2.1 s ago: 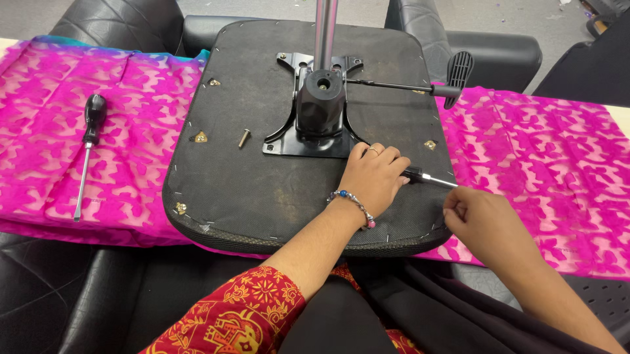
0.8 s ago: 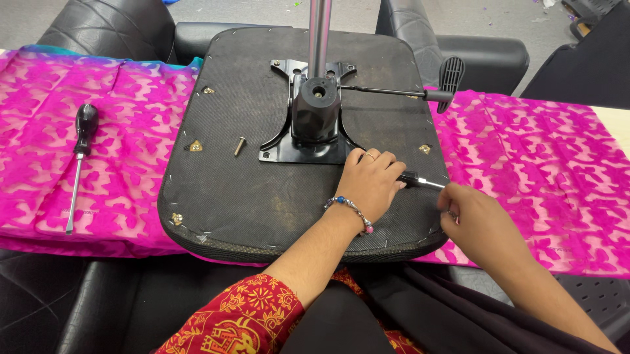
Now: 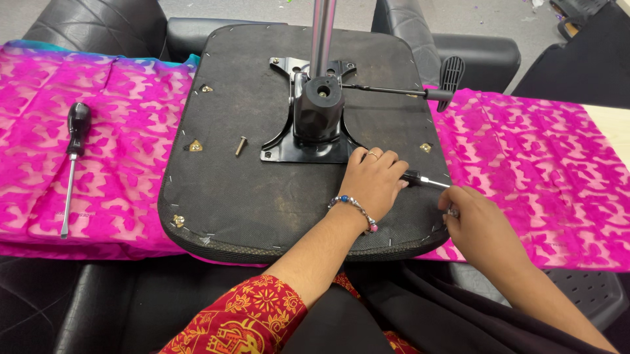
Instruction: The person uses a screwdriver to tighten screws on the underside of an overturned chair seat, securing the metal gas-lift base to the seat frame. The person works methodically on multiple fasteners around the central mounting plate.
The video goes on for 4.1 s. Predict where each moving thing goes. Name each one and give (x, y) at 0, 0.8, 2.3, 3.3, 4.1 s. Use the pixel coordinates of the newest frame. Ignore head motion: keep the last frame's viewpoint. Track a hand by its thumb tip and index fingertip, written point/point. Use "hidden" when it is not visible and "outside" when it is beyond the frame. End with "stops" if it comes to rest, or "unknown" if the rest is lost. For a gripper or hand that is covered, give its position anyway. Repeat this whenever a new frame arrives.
black-handled screwdriver: (413, 177) (412, 179) (410, 179) (409, 184) (433, 190)
left hand: (405, 184)/(403, 169) (403, 185)/(402, 170) (401, 188)/(399, 171) (404, 188)/(396, 175) (426, 207)/(430, 183)

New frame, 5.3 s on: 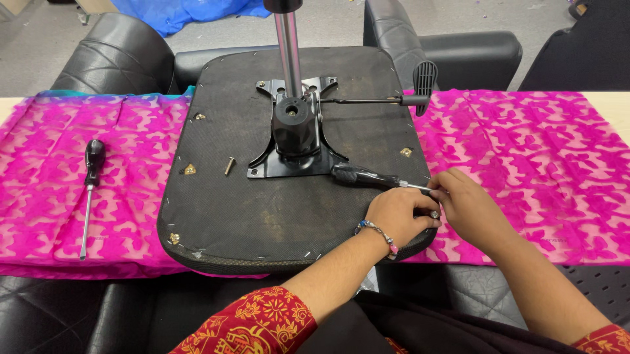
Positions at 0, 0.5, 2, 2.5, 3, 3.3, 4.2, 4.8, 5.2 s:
black-handled screwdriver: (384, 181) (422, 161) (504, 145) (495, 157) (502, 160) (502, 165) (499, 157) (534, 173) (581, 188)
right hand: (436, 192)/(436, 190) (450, 198)/(445, 212) (448, 196)/(451, 188) (445, 200)/(443, 196) (453, 194)/(457, 177) (454, 199)/(459, 183) (457, 188)/(459, 168) (478, 198)/(477, 189) (528, 189)/(550, 177)

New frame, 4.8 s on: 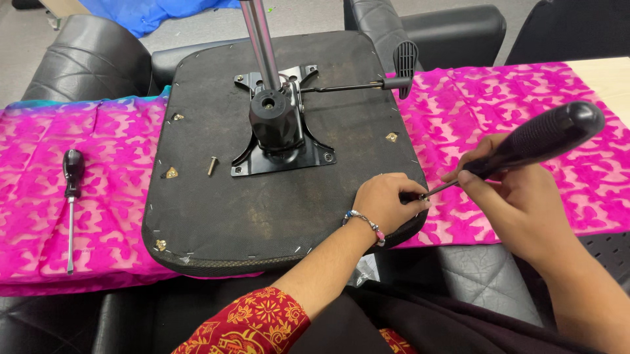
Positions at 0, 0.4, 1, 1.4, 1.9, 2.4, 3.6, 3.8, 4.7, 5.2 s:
black-handled screwdriver: (514, 150) (561, 164) (554, 163) (549, 166) (554, 162) (543, 172) (531, 172) (531, 173) (445, 144) (440, 129)
metal screw: (421, 198) (421, 199) (421, 201) (421, 202) (421, 204) (425, 202) (420, 189) (396, 174) (333, 177) (304, 178)
left hand: (428, 204)/(423, 198) (429, 206)/(419, 202) (432, 199)/(422, 196) (443, 203)/(414, 208) (425, 211)/(430, 203) (429, 204)/(425, 204) (432, 197)/(428, 190) (407, 179)/(402, 175) (318, 168)/(320, 158) (367, 173)/(366, 149)
right hand: (462, 180)/(461, 171) (511, 167)/(532, 153) (499, 173)/(514, 152) (494, 177)/(510, 159) (503, 171)/(520, 151) (482, 173)/(499, 160) (482, 172)/(500, 162) (477, 168)/(494, 159) (403, 166)/(420, 139) (392, 183)/(392, 179)

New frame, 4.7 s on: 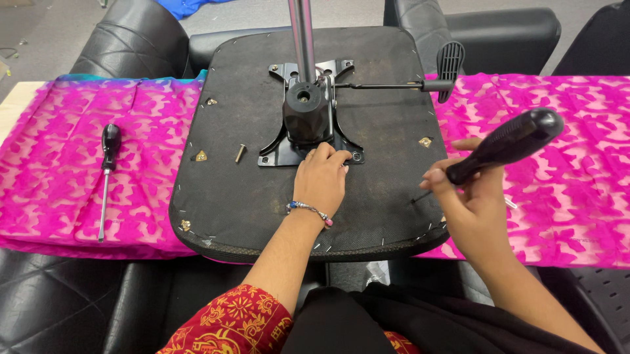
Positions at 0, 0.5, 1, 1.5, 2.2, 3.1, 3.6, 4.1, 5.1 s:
black-handled screwdriver: (487, 154) (480, 138) (539, 175) (524, 104) (484, 110) (459, 78) (462, 81) (450, 79) (474, 86)
metal screw: (360, 178) (329, 177) stops
metal screw: (425, 142) (425, 142) (425, 142) (422, 144) (410, 141) (414, 140) (417, 140) (420, 139) (423, 139)
left hand: (346, 167)/(349, 157) (397, 177)/(398, 152) (412, 180)/(415, 153) (420, 153)/(421, 143) (420, 146)/(415, 145) (424, 143)/(420, 142) (426, 145)/(419, 142) stops
right hand: (438, 174)/(459, 147) (422, 189)/(422, 185) (444, 185)/(440, 183) (448, 130)/(449, 127) (434, 132)/(431, 131) (425, 126)/(431, 123) (448, 94)/(449, 93) (429, 100)/(438, 94) (469, 97)/(445, 106)

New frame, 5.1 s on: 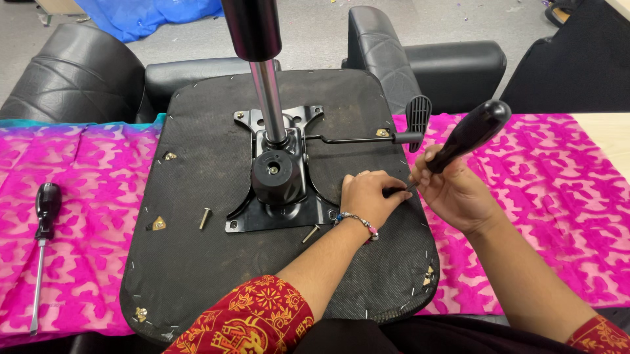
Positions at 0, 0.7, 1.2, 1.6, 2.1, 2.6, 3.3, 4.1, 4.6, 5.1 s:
black-handled screwdriver: (457, 145) (452, 142) (434, 137) (433, 136) (431, 132) (426, 132) (426, 132) (421, 140) (430, 129) (432, 135)
right hand: (452, 156)/(428, 162) (469, 140)/(424, 151) (458, 138)/(407, 158) (447, 138)/(408, 151) (450, 133)/(404, 154) (445, 131)/(400, 150) (434, 136)/(408, 141) (436, 135)/(399, 152) (440, 141)/(411, 148) (437, 145)/(412, 148)

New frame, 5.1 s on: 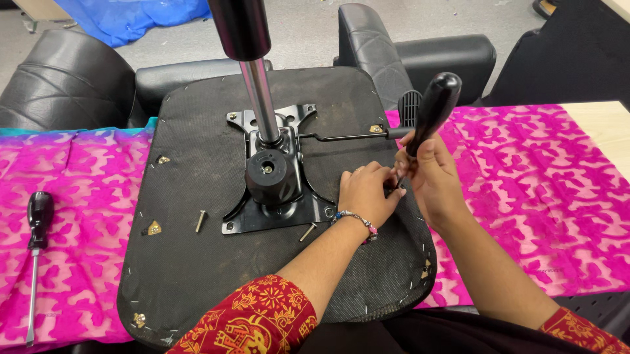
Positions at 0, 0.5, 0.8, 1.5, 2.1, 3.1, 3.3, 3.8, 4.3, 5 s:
black-handled screwdriver: (424, 129) (444, 134) (427, 129) (428, 134) (438, 128) (427, 134) (424, 133) (455, 153) (462, 138) (452, 144)
right hand: (430, 139)/(406, 143) (425, 139)/(419, 139) (407, 154)/(410, 144) (401, 142)/(406, 146) (417, 139)/(420, 130) (439, 127)/(417, 138) (438, 125)/(412, 146) (498, 152)/(438, 141) (447, 151)/(442, 148) (423, 157)/(433, 145)

